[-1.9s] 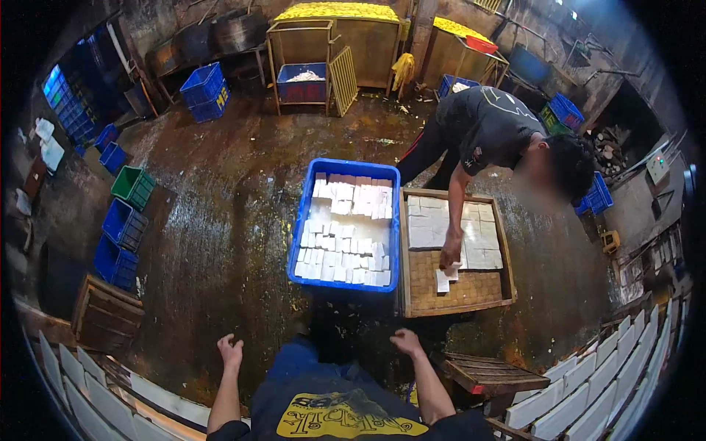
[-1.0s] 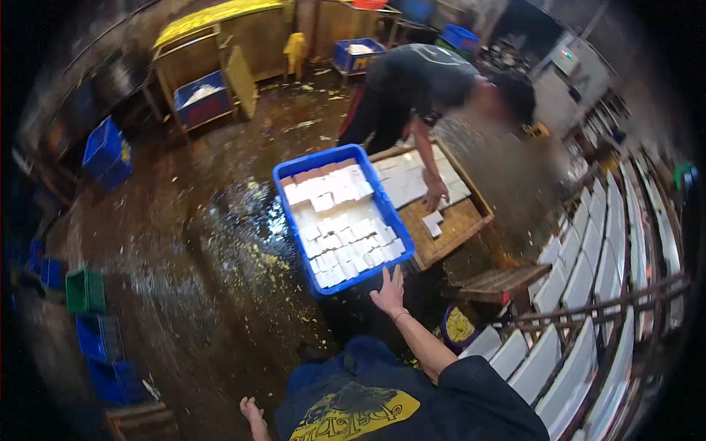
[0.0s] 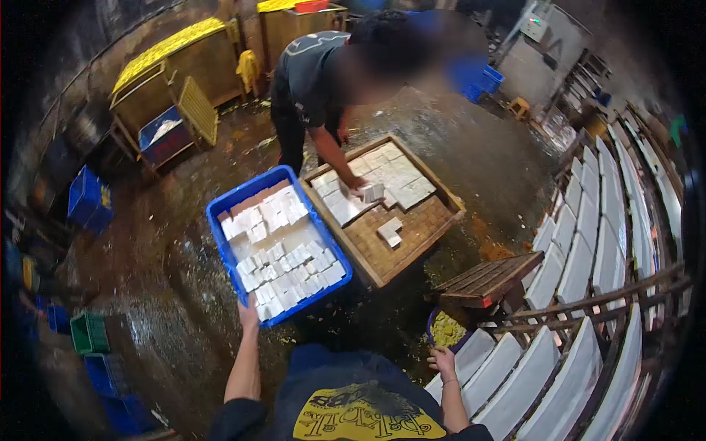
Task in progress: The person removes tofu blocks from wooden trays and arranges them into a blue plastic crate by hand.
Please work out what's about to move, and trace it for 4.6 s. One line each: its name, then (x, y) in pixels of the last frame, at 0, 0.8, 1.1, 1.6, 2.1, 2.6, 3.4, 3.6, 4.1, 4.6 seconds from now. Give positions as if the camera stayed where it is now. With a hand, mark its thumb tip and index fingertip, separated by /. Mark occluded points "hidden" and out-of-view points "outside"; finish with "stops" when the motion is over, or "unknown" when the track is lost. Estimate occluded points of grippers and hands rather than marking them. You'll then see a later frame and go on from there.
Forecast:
left hand: (249, 295)/(237, 295) (246, 298)/(244, 303) stops
right hand: (431, 352)/(433, 348) (421, 323)/(420, 321) (417, 348)/(416, 347) (421, 345)/(420, 344) (423, 349)/(422, 347) (423, 349)/(423, 346) (423, 350)/(424, 348) (423, 349)/(424, 347) (419, 336)/(418, 333) (333, 263)/(347, 254)

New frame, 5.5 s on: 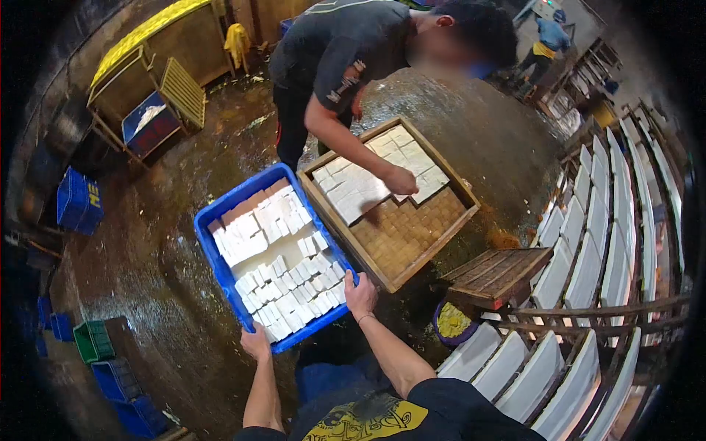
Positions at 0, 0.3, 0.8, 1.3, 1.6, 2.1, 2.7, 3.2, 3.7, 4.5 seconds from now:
left hand: (254, 322)/(252, 327) (255, 323)/(252, 326) (255, 323)/(251, 326) (256, 323)/(250, 325) (257, 323)/(249, 325) (254, 322)/(235, 325) (314, 293)/(294, 297) (306, 311)/(287, 308) (308, 298)/(286, 305) (311, 296)/(296, 301)
right hand: (349, 273)/(357, 278) (349, 273)/(356, 279) (350, 273)/(358, 278) (350, 273)/(359, 279) (351, 273)/(359, 279) (445, 208)/(445, 209) (442, 173)/(448, 173) (432, 169)/(440, 169) (437, 165)/(440, 162) (444, 175)/(448, 174)

